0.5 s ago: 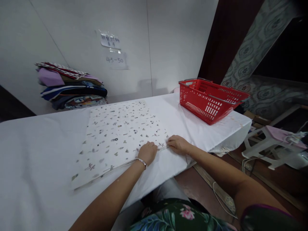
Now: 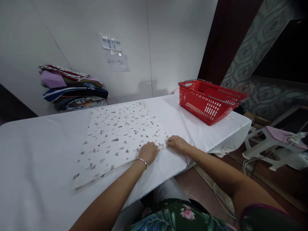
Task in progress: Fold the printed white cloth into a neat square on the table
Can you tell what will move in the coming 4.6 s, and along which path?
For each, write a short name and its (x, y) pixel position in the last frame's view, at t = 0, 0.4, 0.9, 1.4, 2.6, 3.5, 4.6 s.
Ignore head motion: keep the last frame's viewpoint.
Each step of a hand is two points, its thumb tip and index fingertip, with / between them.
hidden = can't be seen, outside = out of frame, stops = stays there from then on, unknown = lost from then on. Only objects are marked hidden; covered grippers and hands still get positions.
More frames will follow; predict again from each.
right hand: (168, 146)/(167, 147) (169, 147)/(167, 147) (168, 146)/(167, 147) (168, 145)/(168, 146) (174, 140)/(172, 141) (173, 143)/(175, 145) (174, 138)/(175, 135)

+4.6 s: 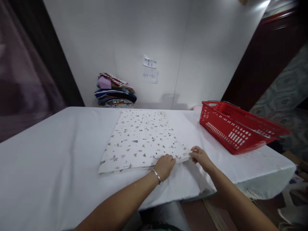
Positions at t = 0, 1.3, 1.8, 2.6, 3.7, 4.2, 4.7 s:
left hand: (170, 166)/(175, 164) (134, 171)/(136, 168) (140, 166)/(141, 168) (139, 170)/(143, 169) (143, 168)/(144, 170) (144, 168)/(145, 170) (144, 171)/(144, 173)
right hand: (190, 155)/(192, 152) (162, 168)/(157, 167) (156, 166)/(153, 166) (155, 166)/(154, 169) (155, 169)/(151, 164) (156, 167)/(152, 166) (156, 170)/(154, 171)

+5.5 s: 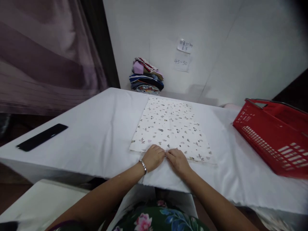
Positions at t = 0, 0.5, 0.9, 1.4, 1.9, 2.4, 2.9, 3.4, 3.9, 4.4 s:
left hand: (164, 156)/(163, 157) (144, 154)/(146, 154) (134, 151)/(136, 152) (126, 151)/(127, 151) (132, 151)/(129, 153) (134, 148)/(133, 147) (132, 149)/(129, 146) (131, 147)/(128, 144) (125, 149)/(125, 144) (126, 146)/(125, 143)
right hand: (167, 157)/(164, 155) (168, 158)/(164, 156) (167, 159)/(163, 156) (167, 159)/(163, 157) (135, 153)/(135, 152) (139, 149)/(136, 147) (138, 150)/(131, 147) (136, 153)/(130, 149) (178, 154)/(175, 156) (215, 157)/(213, 157)

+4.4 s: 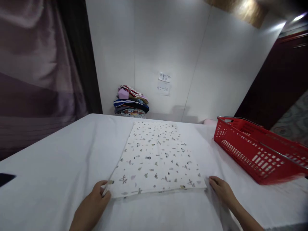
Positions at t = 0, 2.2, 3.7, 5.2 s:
printed white cloth: (156, 156) (156, 135) (155, 135) (158, 175)
left hand: (108, 189)/(107, 184) (136, 120)/(134, 122) (140, 120)/(137, 119) (130, 146)/(129, 145)
right hand: (209, 179)/(207, 179) (179, 122)/(181, 125) (175, 123)/(176, 123) (187, 148)/(186, 145)

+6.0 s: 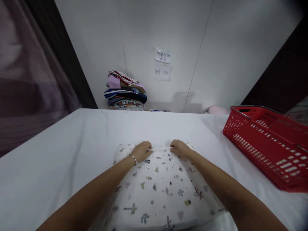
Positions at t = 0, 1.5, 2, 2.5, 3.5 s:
printed white cloth: (160, 183) (157, 155) (154, 152) (157, 152) (153, 154)
left hand: (152, 151)/(151, 150) (140, 135)/(137, 133) (121, 138)/(117, 141) (122, 169)/(120, 172) (118, 145)/(121, 147)
right hand: (172, 149)/(171, 149) (182, 123)/(182, 119) (169, 148)/(169, 142) (153, 170)/(150, 165) (122, 196)/(118, 186)

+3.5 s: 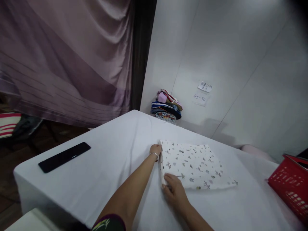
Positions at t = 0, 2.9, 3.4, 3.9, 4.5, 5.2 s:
printed white cloth: (192, 165) (199, 171) (198, 161) (199, 161) (206, 174) (210, 177)
left hand: (161, 145)/(161, 148) (173, 154)/(171, 153) (172, 157)/(168, 158) (174, 157)/(170, 158) (179, 177)/(174, 173) (174, 181)/(174, 180)

